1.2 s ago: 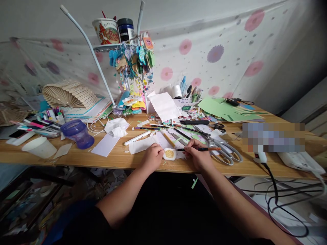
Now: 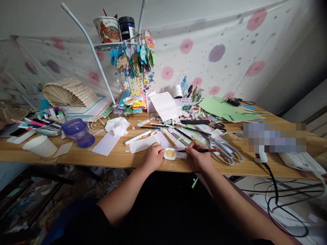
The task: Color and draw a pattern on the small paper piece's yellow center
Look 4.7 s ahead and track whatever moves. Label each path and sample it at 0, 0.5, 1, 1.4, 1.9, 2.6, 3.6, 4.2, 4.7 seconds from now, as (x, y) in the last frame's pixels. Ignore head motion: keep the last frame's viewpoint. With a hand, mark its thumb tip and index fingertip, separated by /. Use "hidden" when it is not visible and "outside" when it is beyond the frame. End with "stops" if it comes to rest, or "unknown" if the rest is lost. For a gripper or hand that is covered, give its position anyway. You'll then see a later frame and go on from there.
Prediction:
black pen with orange end: (200, 150) (199, 151) (200, 151) (199, 151) (199, 152) (197, 155) (224, 167) (221, 165) (222, 161)
left hand: (163, 150)/(164, 156) (164, 150)/(164, 156) (164, 151)/(164, 157) (164, 151)/(164, 157) (165, 151)/(165, 157) (165, 146)/(164, 152) (179, 170)/(172, 151) stops
right hand: (185, 148)/(190, 152) (185, 149)/(190, 153) (184, 147)/(189, 151) (183, 147)/(189, 152) (182, 147)/(188, 152) (180, 151)/(180, 143) (208, 159)/(204, 154) (203, 155)/(207, 158) (204, 153)/(208, 156)

